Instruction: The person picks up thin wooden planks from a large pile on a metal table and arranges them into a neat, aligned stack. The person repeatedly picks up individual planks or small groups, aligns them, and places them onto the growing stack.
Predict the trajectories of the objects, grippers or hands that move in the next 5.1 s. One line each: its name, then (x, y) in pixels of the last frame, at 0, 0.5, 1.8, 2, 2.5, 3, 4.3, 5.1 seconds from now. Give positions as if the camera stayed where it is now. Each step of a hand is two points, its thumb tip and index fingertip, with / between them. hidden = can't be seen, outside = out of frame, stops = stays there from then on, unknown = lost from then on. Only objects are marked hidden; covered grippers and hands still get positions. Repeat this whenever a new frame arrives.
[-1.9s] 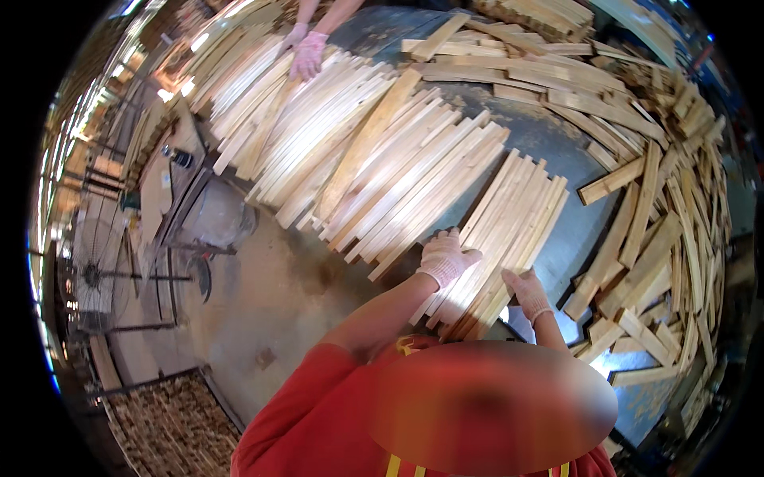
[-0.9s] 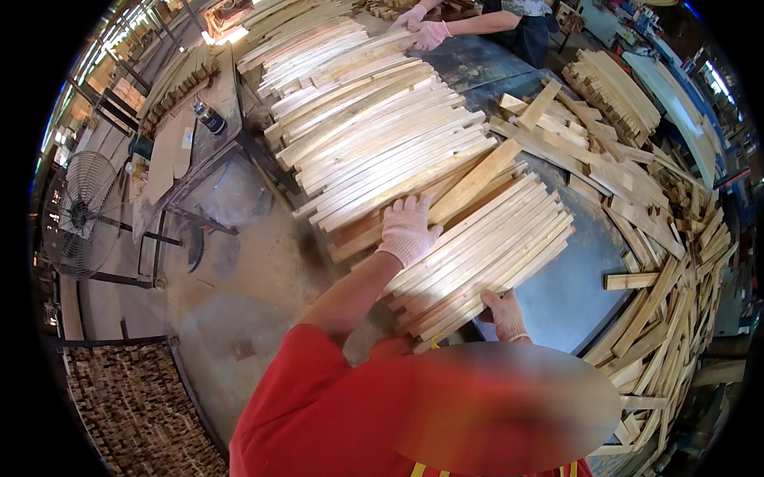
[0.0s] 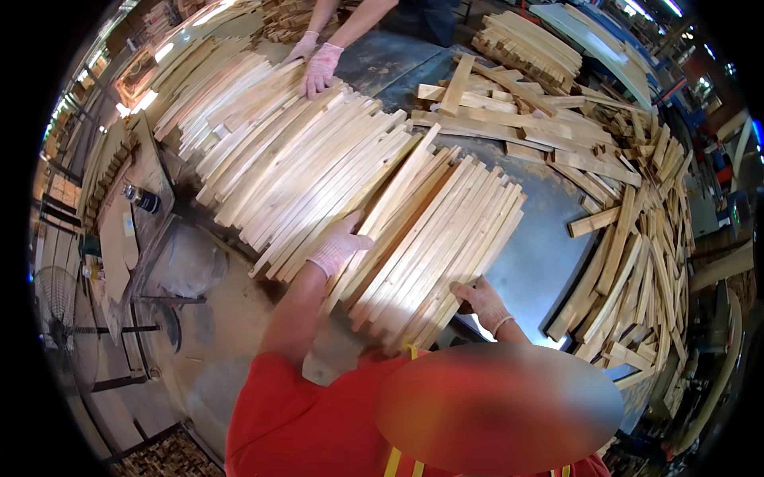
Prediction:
thin tan wooden plank: hidden hidden (576, 232) (572, 230) (540, 296) (491, 269) (449, 275) (475, 282)
left hand: (370, 244)/(359, 214) (364, 241)/(354, 210) (543, 283)/(546, 258) (536, 281)/(543, 256) (550, 321)/(545, 309) (464, 339)/(460, 320) (479, 313)/(483, 294) (417, 290)/(407, 259)
right hand: (451, 288)/(458, 283) (439, 287)/(454, 278) (565, 466)/(556, 472) (563, 450)/(560, 456) (588, 438)/(590, 435) (538, 369)/(547, 345) (592, 289)/(600, 270) (578, 288)/(592, 273)

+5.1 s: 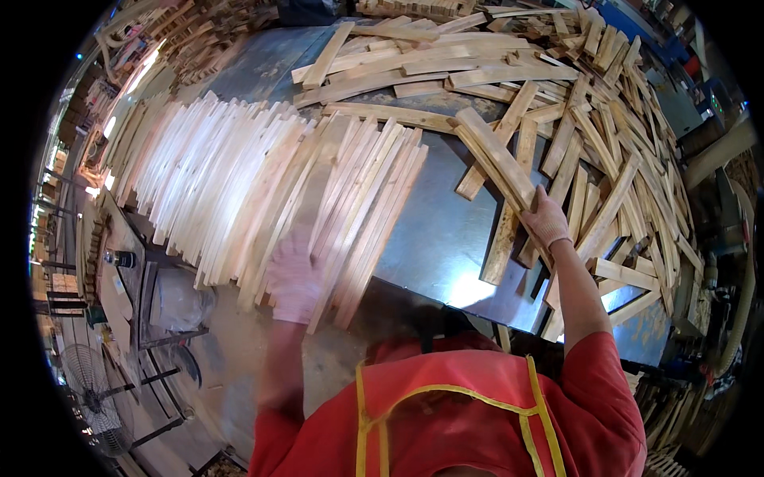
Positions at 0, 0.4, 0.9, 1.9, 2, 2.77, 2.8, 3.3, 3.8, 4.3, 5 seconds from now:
pale-edged wooden plank: (499, 163) (425, 194) (400, 216) (400, 216) (400, 216) hidden hidden hidden hidden hidden hidden
mottled wooden plank: (498, 185) (498, 185) (484, 200) (409, 217) (409, 217) (409, 217) (409, 217) hidden hidden hidden hidden
knotted yellowish plank: (388, 116) (388, 116) (388, 116) (400, 122) (406, 119) (424, 233) (422, 232) (394, 254) (394, 254) hidden hidden
thin light wooden plank: hidden hidden hidden (496, 141) (496, 141) (496, 141) (496, 141) (496, 141) (459, 204) (413, 229) (411, 222)
dark-speckled wooden plank: hidden hidden hidden (484, 197) (484, 197) (484, 197) (484, 197) (498, 176) (477, 210) (431, 227) (429, 221)
golden wooden plank: hidden hidden hidden hidden hidden hidden hidden hidden (509, 132) (509, 132) (486, 220)
left hand: (321, 260)/(302, 233) (425, 270)/(405, 242) (385, 271)/(378, 241) (392, 276)/(396, 245) (391, 272)/(398, 243) (421, 265)/(411, 230) (415, 264)/(406, 230) (464, 247)/(450, 216) (462, 292)/(448, 259) (425, 294)/(414, 258) (413, 283)/(409, 254)
right hand: (526, 212)/(541, 191) (435, 255)/(439, 220) (484, 228)/(495, 205) (474, 153)/(473, 123) (476, 151)/(475, 121) (403, 338)/(398, 325) (415, 321)/(410, 305) (558, 177)/(561, 153) (455, 296)/(456, 274) (432, 243)/(437, 239) (470, 242)/(477, 223)

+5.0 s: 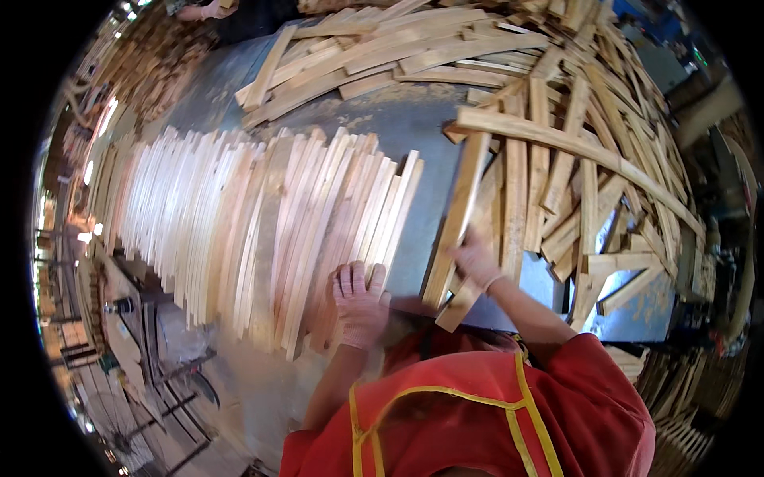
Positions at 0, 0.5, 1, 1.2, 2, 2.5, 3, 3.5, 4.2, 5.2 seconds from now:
golden wooden plank: (456, 221) (402, 234) (402, 234) (402, 234) hidden hidden hidden hidden hidden hidden
flat light wooden plank: hidden (516, 133) (495, 117) (507, 169) (403, 245) (403, 245) (403, 245) hidden hidden hidden
wide rough wooden plank: hidden (442, 144) (442, 144) (442, 144) (442, 141) (381, 187) (279, 251) (273, 266) stops
thin pinkish wooden plank: hidden hidden hidden hidden (484, 163) (484, 163) (488, 184) (421, 244) stops
brownish wooden plank: hidden hidden hidden hidden hidden hidden (497, 133) (497, 133) (497, 133) (491, 200)
long tan wooden plank: hidden hidden hidden hidden hidden hidden hidden hidden (546, 251) (519, 211)
left hand: (387, 295)/(377, 268) (393, 301)/(388, 270) (389, 300)/(390, 272) (389, 304)/(388, 275) (401, 306)/(396, 279) (395, 299)/(394, 267) (286, 286)/(258, 266) (412, 315)/(402, 282) (397, 311)/(401, 286) (412, 312)/(409, 278)
right hand: (444, 244)/(451, 221) (452, 219)/(446, 214) (463, 129)/(462, 130) (468, 224)/(468, 214) (454, 144)/(454, 149) (418, 207)/(413, 191) (480, 218)/(498, 194) (444, 232)/(444, 221) (544, 260)/(555, 233) (495, 272)/(511, 255)

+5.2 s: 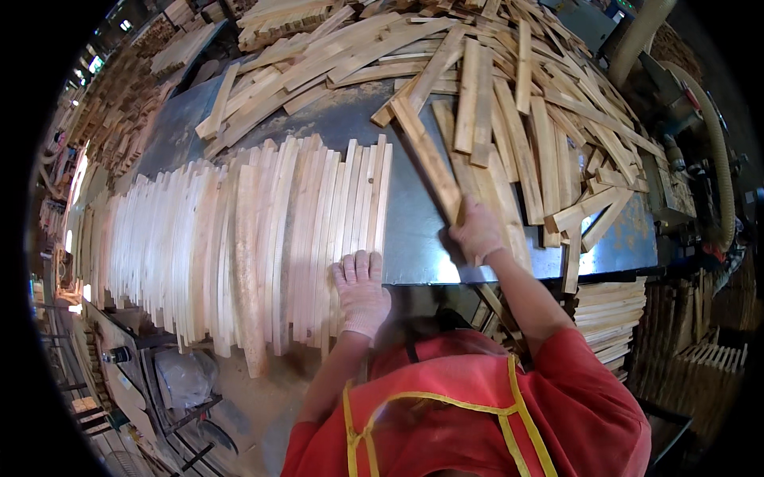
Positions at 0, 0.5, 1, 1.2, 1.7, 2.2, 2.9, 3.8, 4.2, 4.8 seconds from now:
brownish wooden plank: (430, 163) (389, 225) (389, 223) (389, 223) hidden hidden hidden hidden hidden hidden
long tan wooden plank: (460, 167) (460, 182) (481, 226) (473, 236) (393, 222) (394, 224) hidden hidden hidden hidden
smooth tan wooden plank: hidden hidden (497, 81) (497, 81) (497, 81) (468, 110) (419, 224) hidden hidden hidden
dark-tipped wooden plank: hidden hidden hidden hidden (563, 124) (563, 124) (552, 150) (499, 149) (475, 151) (417, 222)
left hand: (385, 287)/(373, 254) (394, 284)/(376, 254) (392, 281)/(376, 251) (394, 279)/(377, 251) (399, 270)/(387, 240) (398, 270)/(389, 241) (410, 271)/(392, 233) (416, 267)/(395, 236) (417, 267)/(400, 236) (423, 259)/(399, 232)
right hand: (453, 229)/(464, 210) (456, 222)/(461, 190) (497, 246)/(478, 244) (473, 262)/(457, 257) (433, 187)/(439, 179) (465, 181)/(459, 165) (515, 182)/(534, 174) (482, 188)/(481, 188) (468, 221)/(468, 215) (500, 169)/(508, 142)

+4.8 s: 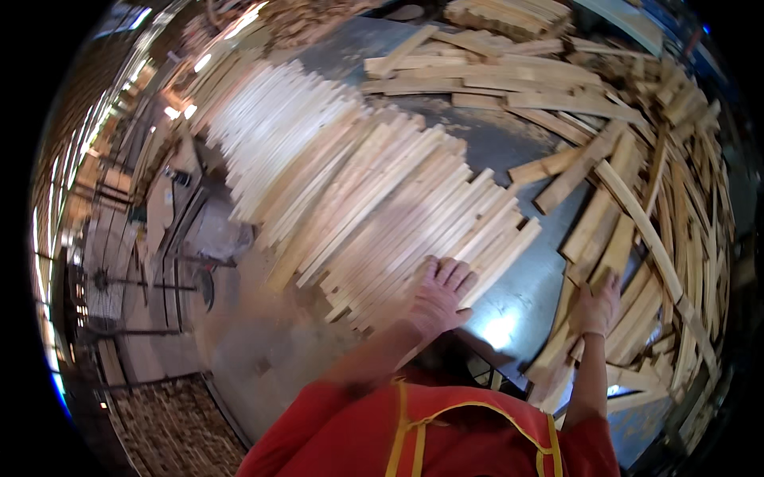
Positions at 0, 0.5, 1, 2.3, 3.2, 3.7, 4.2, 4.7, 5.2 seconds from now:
narrow yellowish plank: (593, 290) (499, 309) hidden hidden hidden hidden hidden hidden hidden
bundle of aligned pale planks: hidden (438, 264) (446, 279) (566, 208) (442, 281) (433, 273) (456, 283) (455, 272) (262, 185)
left hand: (470, 309)/(470, 273) (447, 317)/(445, 282) (349, 309)/(357, 308) (480, 276)/(428, 170) (389, 263)/(399, 248) (325, 294)/(336, 292) (357, 323)/(361, 315) (391, 321)/(378, 266) (243, 261)/(247, 198)
right hand: (590, 285)/(613, 268) (515, 289)/(527, 270) (499, 290)/(523, 275) (624, 294)/(644, 259) (486, 323)/(508, 296) (453, 320)/(476, 299) (491, 330)/(505, 320) (485, 330)/(487, 320) (350, 263)/(381, 236)

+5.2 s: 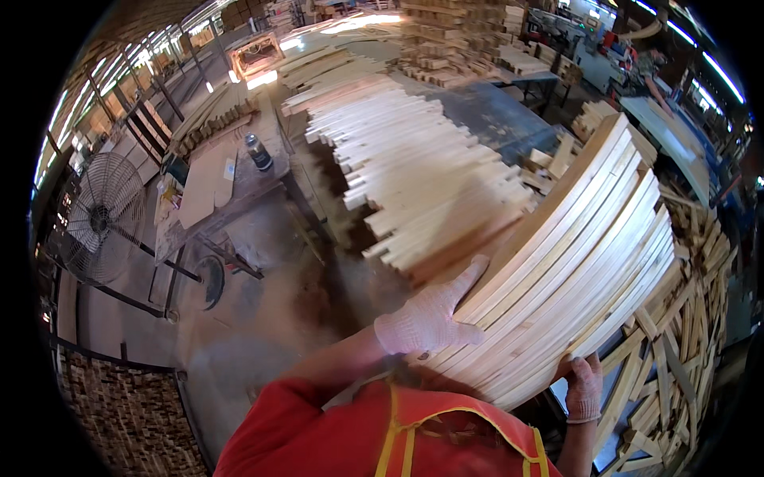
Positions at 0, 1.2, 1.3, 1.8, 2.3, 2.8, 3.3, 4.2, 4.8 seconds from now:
bundle of aligned pale planks: (561, 274) (381, 133) (381, 139) (384, 124) (382, 124) (370, 122) stops
yellow-brown knotted plank: hidden hidden hidden (427, 158) (425, 153) (436, 72) (449, 148) (421, 101) (410, 131)
pale plank with brown face: hidden hidden hidden hidden hidden hidden (379, 144) (369, 82) (383, 119)
left hand: (481, 341)/(474, 260) (357, 122)/(368, 120) (355, 135)/(360, 129) (388, 156)/(399, 138) (397, 154)/(405, 139) (428, 83)/(429, 78) (324, 152)/(323, 163) (348, 45)/(359, 50) (316, 137)/(321, 144)
right hand: (580, 359)/(579, 337) (392, 157)/(399, 166) (390, 159)/(396, 169) (450, 130)/(470, 123) (446, 134)/(461, 124) (428, 92)/(451, 100) (426, 165)/(442, 162) (396, 117)/(418, 119) (399, 137)/(405, 146)

